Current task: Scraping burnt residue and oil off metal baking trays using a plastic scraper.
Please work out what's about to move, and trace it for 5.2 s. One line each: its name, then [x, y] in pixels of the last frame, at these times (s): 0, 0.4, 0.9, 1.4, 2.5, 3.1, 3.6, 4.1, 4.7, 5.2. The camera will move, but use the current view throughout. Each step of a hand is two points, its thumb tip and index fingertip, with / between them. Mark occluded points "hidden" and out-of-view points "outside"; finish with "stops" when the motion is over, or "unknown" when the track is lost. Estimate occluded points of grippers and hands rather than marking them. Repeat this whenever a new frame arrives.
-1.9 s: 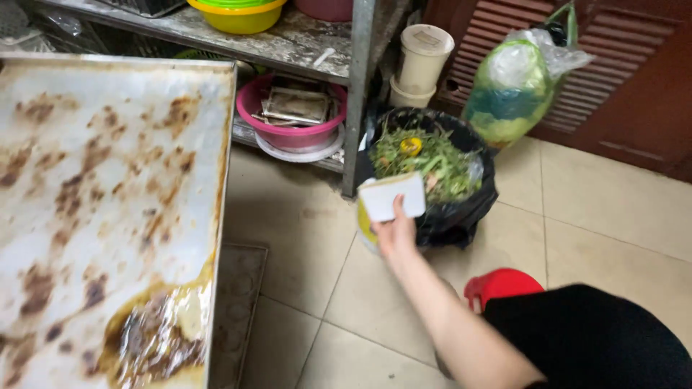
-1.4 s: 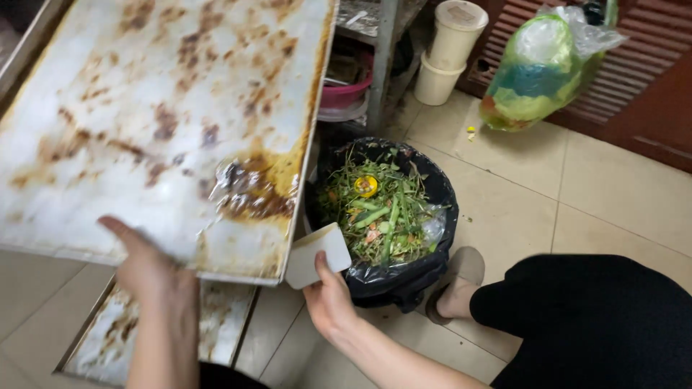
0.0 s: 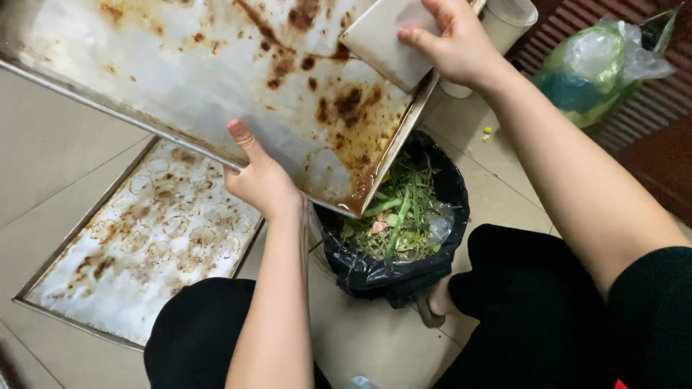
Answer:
metal baking tray with dark burnt spots: [232, 49] [257, 55] [257, 77] [259, 87] [270, 97] [262, 72] [269, 57] [246, 62] outside [268, 4]
white plastic scraper: [391, 41] [376, 98] [357, 135] [340, 163] [344, 179] [416, 77] [396, 70] [400, 25] [359, 111] outside
left hand: [235, 125]/[254, 142] [231, 139]/[259, 157] [222, 161]/[251, 132] [212, 153]/[204, 152] [218, 173]/[195, 163] [220, 165]/[198, 158] [213, 165]/[202, 156] [208, 151]/[202, 157] [210, 154]/[211, 156] [219, 157]/[217, 157]
right hand: [407, 34]/[402, 8] [392, 94]/[382, 75] [375, 133]/[366, 120] [351, 159]/[347, 148] [361, 175]/[354, 168] [431, 82]/[430, 65] [421, 73]/[410, 57] [434, 52]/[415, 33] [388, 118]/[375, 104] outside

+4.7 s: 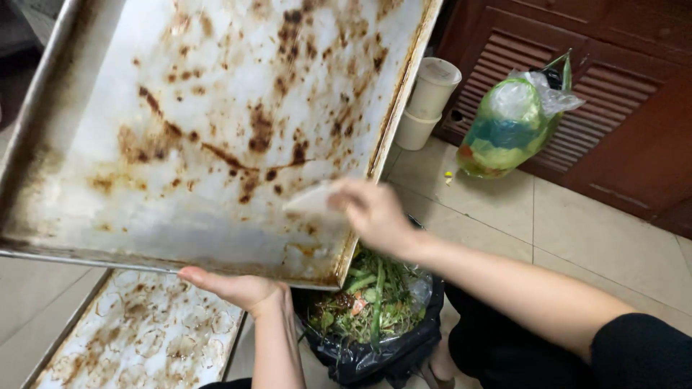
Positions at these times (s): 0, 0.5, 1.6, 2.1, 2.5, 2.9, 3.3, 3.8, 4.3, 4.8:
metal baking tray with dark burnt spots: [216, 113] [220, 127] [243, 105] [235, 111] [235, 121] [240, 122] [236, 125] [230, 138] [225, 164] [227, 180]
white plastic scraper: [316, 200] [381, 59] outside [331, 181] [402, 24] [409, 16] [380, 67] [364, 123] [323, 199] [298, 253]
left hand: [184, 272]/[185, 266] [193, 273]/[191, 264] [193, 280]/[199, 257] [193, 272]/[188, 275] [197, 266]/[187, 269] [198, 263]/[191, 251] [195, 265]/[181, 273] [192, 269]/[180, 270] [184, 261]/[176, 262] [184, 264]/[178, 259]
right hand: [342, 200]/[328, 192] [397, 71]/[397, 48] [426, 5]/outside [355, 178]/[341, 172] [420, 28]/[416, 20] [420, 18]/[419, 12] [389, 71]/[386, 53] [371, 126]/[370, 116] [330, 196]/[333, 190] [310, 249]/[312, 246]

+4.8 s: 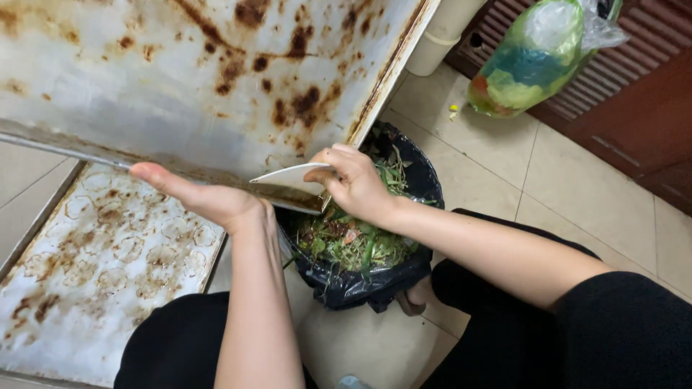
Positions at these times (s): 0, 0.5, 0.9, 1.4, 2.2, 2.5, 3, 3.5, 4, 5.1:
metal baking tray with dark burnt spots: [205, 65] [200, 84] [198, 85] [194, 87] [196, 89] [197, 86] [194, 81] [199, 84] [208, 83] [208, 30]
white plastic scraper: [292, 178] [282, 176] [288, 178] [306, 147] [276, 167] [281, 174] [284, 172] [284, 174] [380, 166] [504, 92]
left hand: [139, 167]/[139, 165] [136, 172]/[122, 156] [146, 172]/[132, 155] [135, 177]/[117, 159] [129, 163]/[125, 150] [135, 176]/[122, 159] [140, 179]/[118, 163] [144, 181]/[121, 165] [143, 140]/[186, 167] [118, 196]/[111, 185]
right hand: [306, 175]/[310, 172] [300, 181]/[304, 170] [304, 183]/[307, 173] [316, 160]/[315, 132] [293, 176]/[303, 167] [301, 180]/[306, 172] [306, 181]/[314, 170] [308, 178]/[312, 175] [376, 176]/[388, 159] [517, 107]/[498, 98]

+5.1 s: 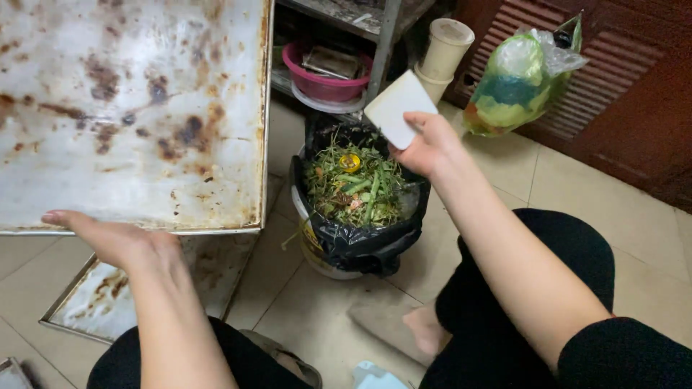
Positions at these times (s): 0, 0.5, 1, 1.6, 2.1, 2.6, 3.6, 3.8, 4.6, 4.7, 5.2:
metal baking tray with dark burnt spots: [130, 103] [104, 114] [82, 142] [151, 192] [144, 189] [144, 177] [160, 169] [159, 173] [152, 173] [151, 174] [155, 169]
white plastic scraper: [400, 108] [388, 89] [348, 84] [291, 142] [299, 142] [298, 162] [302, 127] [311, 138] [296, 102] [299, 105] [202, 199]
left hand: [49, 218]/[76, 217] outside/[30, 169] outside outside/[24, 277] outside outside [87, 266]/[86, 266] [81, 266]/[84, 270] [57, 248]/[61, 246] [58, 248]/[65, 246] [66, 246]/[65, 242]
right hand: [408, 119]/[403, 114] [397, 98]/[385, 90] [352, 87]/[353, 88] [295, 144]/[298, 147] [306, 136]/[309, 141] [306, 151]/[307, 159] [312, 122]/[308, 130] [321, 131]/[322, 138] [306, 107]/[301, 95] [309, 109]/[303, 95] [215, 198]/[210, 187]

